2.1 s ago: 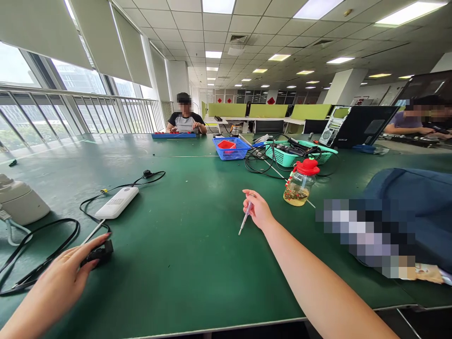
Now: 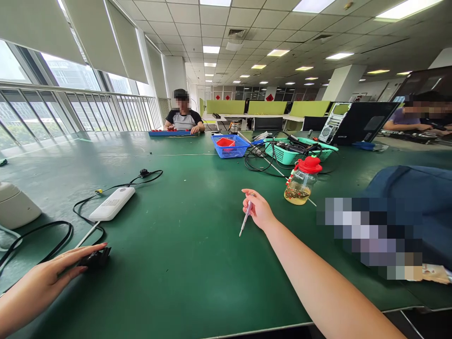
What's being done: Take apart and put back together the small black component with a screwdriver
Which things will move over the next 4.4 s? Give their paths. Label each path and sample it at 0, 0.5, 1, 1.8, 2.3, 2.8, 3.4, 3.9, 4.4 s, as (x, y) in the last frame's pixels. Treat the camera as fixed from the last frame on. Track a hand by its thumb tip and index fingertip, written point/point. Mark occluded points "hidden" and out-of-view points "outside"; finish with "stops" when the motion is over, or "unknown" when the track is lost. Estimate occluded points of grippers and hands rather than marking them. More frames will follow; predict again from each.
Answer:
small screwdriver: (245, 218) (245, 217) (243, 212) (234, 211) (216, 246) (211, 245) (215, 237) stops
small black component: hidden (100, 258) (204, 219) (207, 217) stops
right hand: (245, 194)/(244, 192) (246, 194)/(244, 191) (241, 199)/(238, 191) (229, 205)/(225, 202) (199, 254)/(208, 244) (198, 250)/(208, 246) (202, 242)/(211, 238) (206, 237)/(212, 237) (206, 238)/(214, 242)

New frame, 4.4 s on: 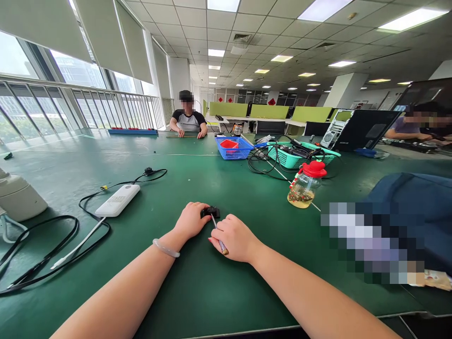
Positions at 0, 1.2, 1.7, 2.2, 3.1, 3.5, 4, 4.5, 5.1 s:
small screwdriver: (220, 237) (218, 233) (224, 224) (237, 209) (235, 218) (234, 219) (228, 227) (234, 218) (242, 204)
left hand: (209, 215)/(211, 210) (208, 216)/(210, 208) (210, 216)/(210, 208) (212, 219)/(215, 210) (213, 221)/(214, 209) (213, 221)/(213, 209) (214, 220)/(213, 209) (216, 222)/(214, 211) (210, 207)/(212, 197)
right hand: (212, 236)/(219, 241) (211, 231)/(218, 237) (218, 220)/(221, 228) (235, 201)/(230, 210) (231, 215)/(226, 225) (229, 217)/(225, 226) (222, 225)/(221, 232) (228, 214)/(223, 222) (239, 201)/(236, 204)

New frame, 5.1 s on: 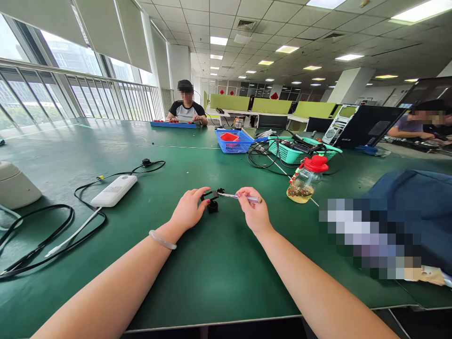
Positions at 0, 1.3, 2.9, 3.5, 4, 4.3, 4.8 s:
small black component: (210, 202) (210, 206) (96, 244) (95, 248) (92, 249) (92, 249) (95, 246)
left hand: (207, 200)/(210, 189) (215, 214)/(218, 200) (84, 225)/(93, 220) (86, 239)/(104, 232) unknown
right hand: (237, 193)/(234, 196) (248, 187)/(239, 194) (245, 188)/(237, 197) stops

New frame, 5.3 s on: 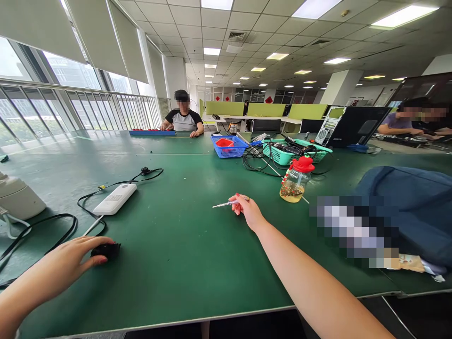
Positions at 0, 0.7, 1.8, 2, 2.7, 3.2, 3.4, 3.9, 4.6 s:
small screwdriver: (228, 203) (232, 202) (220, 220) (220, 222) (218, 223) (217, 224) (219, 221) (221, 218) (231, 201)
small black component: (107, 251) (207, 207) stops
left hand: (107, 250)/(116, 240) (211, 211)/(210, 195) (208, 210)/(210, 202) (207, 210)/(210, 201) (207, 210)/(209, 203) (208, 211)/(211, 203) (208, 211)/(211, 203) (208, 212)/(210, 202) (210, 215)/(212, 203)
right hand: (235, 193)/(230, 200) (226, 200)/(228, 207) (213, 219)/(216, 224) (213, 220)/(216, 225) (210, 221)/(214, 226) (211, 221)/(214, 227) (212, 219)/(214, 224) (212, 216)/(215, 222) (230, 196)/(228, 200)

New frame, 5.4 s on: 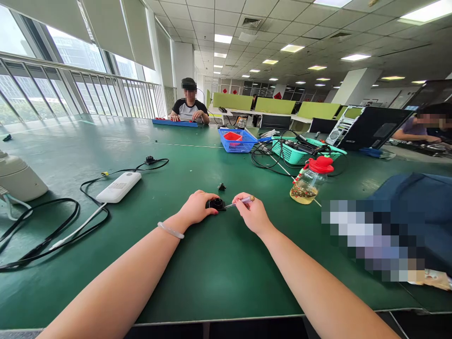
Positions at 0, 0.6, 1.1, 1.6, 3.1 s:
small screwdriver: (239, 202) (227, 213) (232, 210) (240, 199) (239, 192)
left hand: (217, 211)/(219, 199) (217, 209)/(219, 199) (219, 208)/(218, 199) (215, 199)/(219, 189) (219, 204)/(218, 189)
right hand: (236, 200)/(233, 206) (222, 213)/(218, 215) (226, 209)/(223, 213) (236, 198)/(233, 201) (249, 187)/(242, 190)

